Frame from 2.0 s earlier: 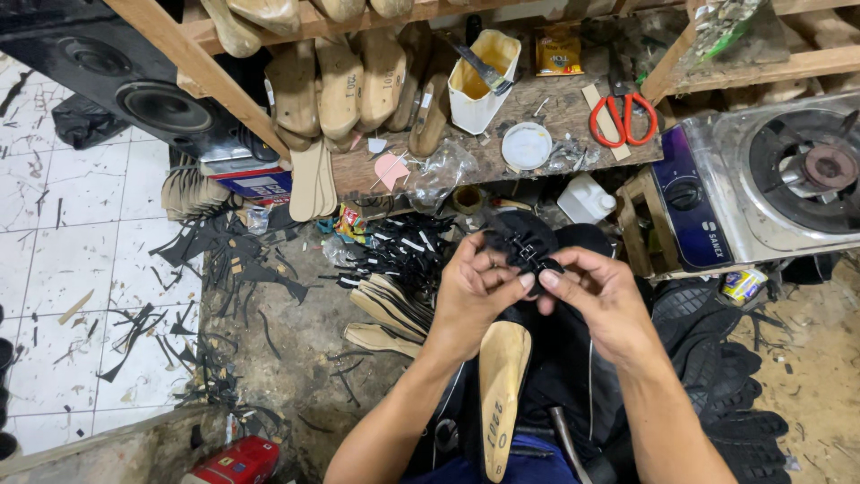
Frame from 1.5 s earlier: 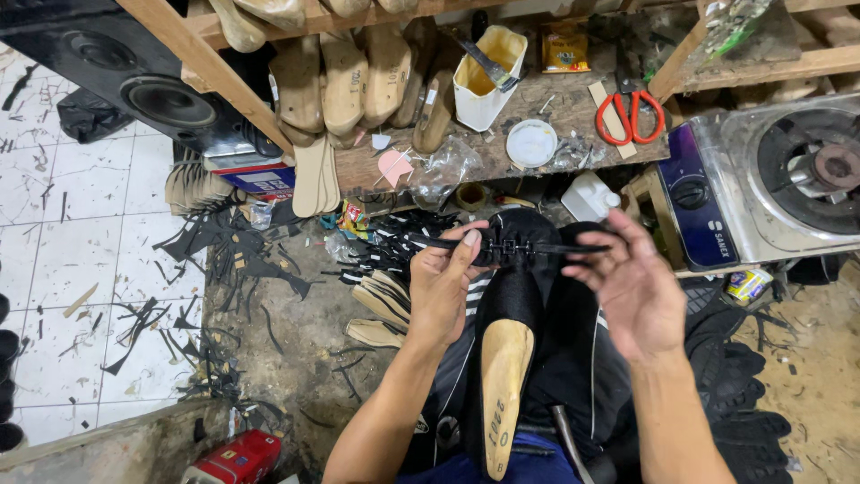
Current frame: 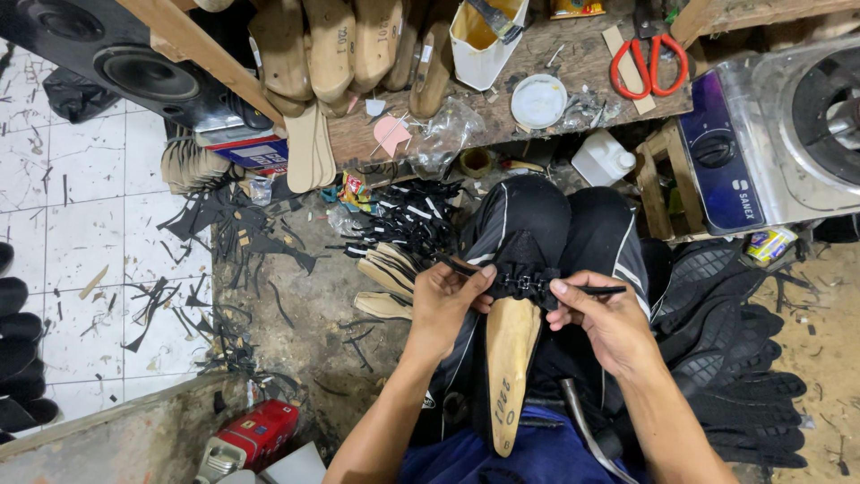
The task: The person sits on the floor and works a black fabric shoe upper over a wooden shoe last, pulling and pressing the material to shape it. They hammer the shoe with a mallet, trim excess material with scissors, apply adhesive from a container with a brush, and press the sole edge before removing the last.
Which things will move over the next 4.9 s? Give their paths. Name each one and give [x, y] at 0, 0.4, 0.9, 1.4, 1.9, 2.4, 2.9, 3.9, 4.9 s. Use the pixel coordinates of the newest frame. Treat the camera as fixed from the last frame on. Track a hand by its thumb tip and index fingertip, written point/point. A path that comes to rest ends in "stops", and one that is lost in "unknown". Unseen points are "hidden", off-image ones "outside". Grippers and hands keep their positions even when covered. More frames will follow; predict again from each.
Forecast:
wooden last with black shoe upper: [512, 343] [512, 343] [512, 343] [512, 343] [512, 343] [512, 343] [512, 343] [512, 343] [534, 398]
black ruffled buckle strap: [523, 282] [518, 286] [518, 286] [520, 281] [547, 293] [549, 294] [552, 298] [548, 306] [517, 325]
left hand: [489, 273]/[486, 275] [485, 272]/[483, 273] [483, 275]/[479, 277] [479, 276]/[478, 272] [505, 288]/[505, 285] [506, 287]/[509, 285] [510, 293]/[509, 287] [496, 289]/[492, 291] [487, 284]/[495, 300]
right hand: [561, 286]/[559, 291] [552, 290]/[552, 297] [550, 291]/[549, 298] [561, 290]/[565, 294] [594, 299]/[597, 299] [595, 297]/[594, 303] [597, 303]/[599, 310] [604, 308]/[606, 313] [598, 337]/[597, 349]

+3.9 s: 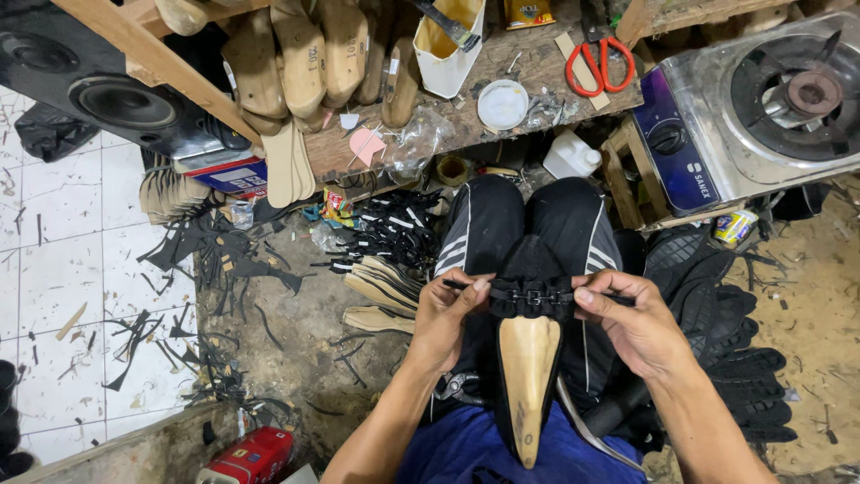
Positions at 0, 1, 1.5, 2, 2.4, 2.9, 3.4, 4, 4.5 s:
wooden last with black shoe upper: [529, 352] [518, 360] [518, 358] [524, 361] [526, 359] [539, 353] [563, 363] [563, 375] [567, 374]
black ruffled buckle strap: [532, 297] [504, 317] [505, 319] [511, 321] [514, 314] [536, 303] [557, 306] [573, 322] [585, 337]
left hand: [481, 286]/[478, 287] [472, 281]/[481, 296] [488, 282]/[501, 284] [522, 281]/[545, 290] [528, 294]/[534, 293] [491, 277]/[498, 295] [524, 287]/[520, 295] [529, 300]/[532, 305] [546, 328]/[562, 286]
right hand: [586, 294]/[589, 299] [582, 320]/[582, 332] [562, 333]/[562, 331] [557, 354]/[507, 264] [562, 337]/[522, 270] [552, 342]/[548, 312] [583, 249]/[553, 260] [587, 255]/[569, 279] [594, 281]/[569, 300]

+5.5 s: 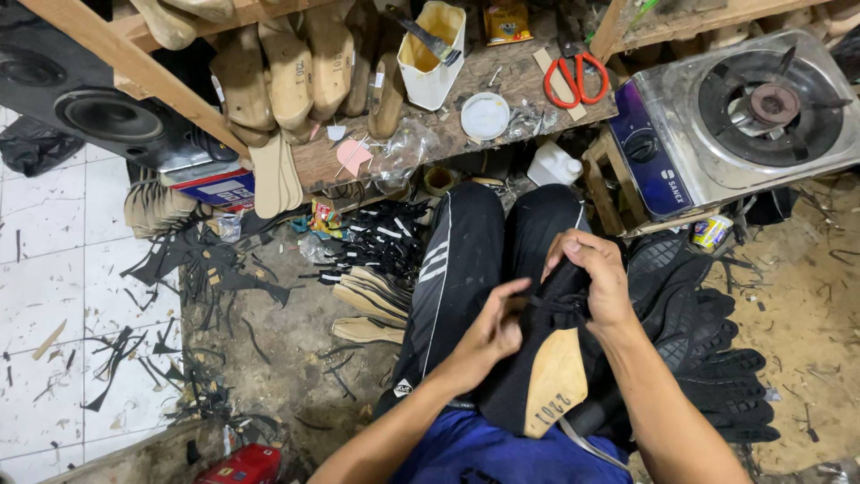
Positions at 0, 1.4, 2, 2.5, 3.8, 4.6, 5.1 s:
wooden last with black shoe upper: [544, 350] [527, 337] [512, 335] [495, 339] [510, 225] [502, 225] [506, 231]
black ruffled buckle strap: [560, 308] [531, 285] [518, 276] [501, 284] [516, 178] [506, 177] [509, 186]
metal hammer with black handle: [594, 425] [594, 425] [594, 425] [594, 425] [594, 425] [590, 408] [587, 403]
left hand: [531, 332]/[529, 282] [498, 339]/[550, 320] [470, 330]/[550, 321] [449, 339]/[546, 352] [496, 218]/[526, 208] [460, 200]/[523, 204] [464, 207]/[526, 212]
right hand: [569, 245]/[554, 269] [597, 222]/[550, 224] [588, 242]/[546, 243] [577, 256]/[540, 262] [620, 335]/[618, 330] [610, 391]/[606, 368] [616, 415]/[603, 378]

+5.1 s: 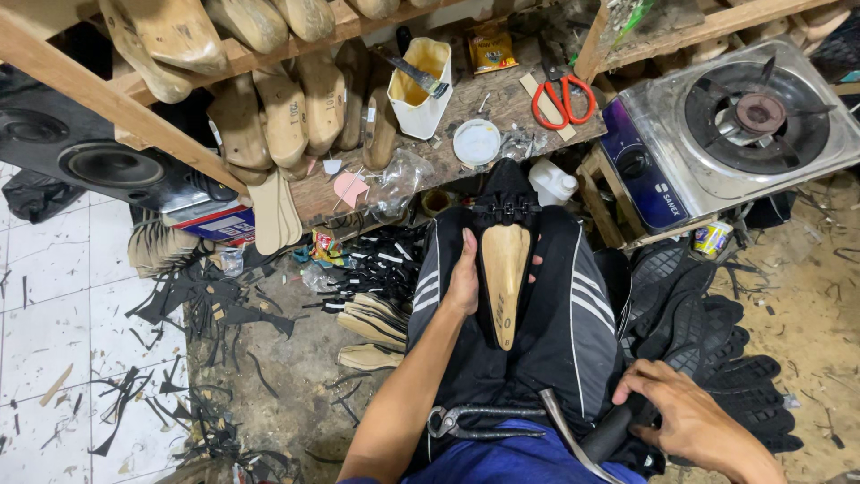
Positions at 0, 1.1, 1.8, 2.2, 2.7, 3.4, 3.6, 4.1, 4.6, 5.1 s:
wooden last with black shoe upper: [507, 253] [503, 241] [501, 245] [504, 265] [496, 276] [496, 276] [496, 276] [496, 276] [501, 260] [505, 235]
black ruffled buckle strap: [507, 208] [542, 236] [544, 237] [543, 261] [542, 269] [542, 269] [542, 269] [542, 269] [549, 258] [551, 250]
metal hammer with black handle: [601, 436] [721, 363] [592, 279] [597, 423] hidden hidden hidden hidden [588, 420] [588, 420]
beige cardboard strip: [548, 108] [548, 108] [548, 108] [548, 108] [548, 108] [528, 122] [523, 125] [498, 159] [559, 208] [499, 240]
left hand: [463, 232]/[525, 232] [495, 247]/[511, 199] [503, 245]/[514, 203] [534, 296]/[517, 233] [514, 131]/[527, 116] [517, 102]/[520, 102] [490, 140]/[491, 139] [465, 186]/[460, 179] [453, 276]/[438, 248] [428, 227]/[441, 216]
right hand: [633, 434]/[617, 396] [582, 304]/[596, 283] [583, 295]/[590, 275] [613, 399]/[622, 401] [564, 134]/[565, 113] [539, 87]/[551, 61] [543, 103]/[551, 78] [539, 150]/[533, 149] [604, 220]/[608, 205] [542, 237]/[547, 225]

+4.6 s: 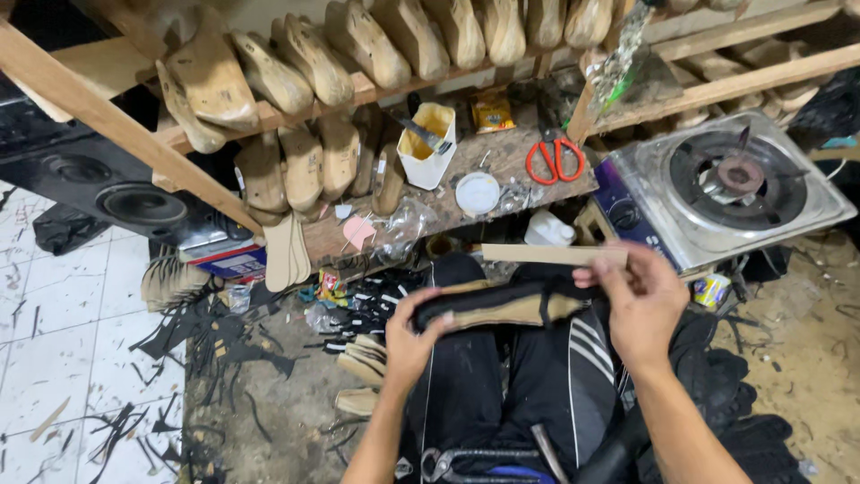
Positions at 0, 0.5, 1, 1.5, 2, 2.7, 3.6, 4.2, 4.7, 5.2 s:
wooden last with black shoe upper: [500, 304] [504, 280] [505, 280] [510, 281] [514, 280] [512, 279] [521, 280] [520, 284] [522, 289] [514, 295]
black ruffled buckle strap: [546, 304] [548, 295] [551, 286] [553, 278] [560, 278] [560, 281] [563, 278] [564, 284] [562, 292] [547, 283]
metal hammer with black handle: [591, 460] [591, 460] [591, 460] outside [599, 394] [586, 331] [503, 335] [488, 331] [603, 476] [603, 476]
beige cardboard strip: [551, 254] [497, 284] [497, 280] [498, 280] [502, 278] [503, 278] [499, 279] [502, 285] [500, 291] [494, 301]
left hand: [452, 319]/[439, 290] [430, 270]/[443, 260] [453, 276]/[446, 262] [457, 274]/[448, 258] [461, 273]/[451, 258] [461, 270]/[451, 256] [433, 272]/[451, 263] [430, 272]/[451, 265] [479, 309]/[468, 279] [470, 314]/[460, 294]
right hand: [596, 267]/[600, 253] [539, 283]/[544, 272] [543, 282]/[552, 266] outside/[595, 449] [585, 386]/[556, 359] [576, 335]/[589, 303] [529, 333]/[534, 317] [508, 351]/[515, 334] [621, 391]/[625, 382] [545, 300]/[554, 290]

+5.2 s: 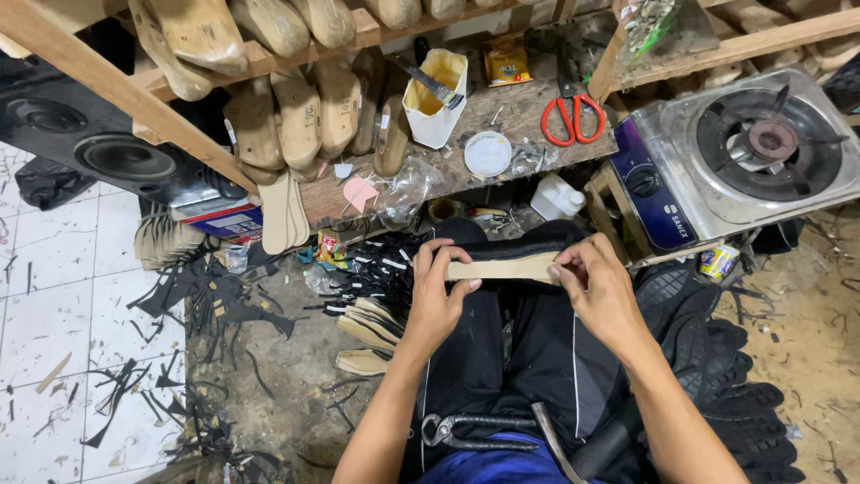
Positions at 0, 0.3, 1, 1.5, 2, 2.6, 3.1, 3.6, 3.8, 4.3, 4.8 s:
wooden last with black shoe upper: [521, 263] [520, 262] [539, 283] [525, 297] [538, 283] [532, 288] [530, 283] [512, 279] [510, 276] [507, 282] [510, 267]
black ruffled buckle strap: [558, 253] [549, 247] [527, 232] [517, 239] [533, 223] [525, 226] [522, 216] hidden hidden hidden hidden
left hand: [475, 281]/[465, 261] [487, 286]/[470, 240] [470, 247]/[547, 209] [463, 190]/[554, 198] [475, 247]/[568, 243] [465, 260]/[566, 252] [467, 256]/[558, 243] [457, 239]/[524, 230] [455, 241]/[520, 233] [452, 239]/[521, 234] [454, 253]/[466, 233]
right hand: [553, 270]/[563, 260] [561, 263]/[572, 255] [528, 368]/[569, 315] [517, 379]/[555, 324] [525, 363]/[566, 314] [516, 369]/[561, 318] [516, 374]/[563, 311] [620, 394]/[576, 299] [599, 383]/[567, 302] [501, 360]/[558, 284] [523, 350]/[563, 288]

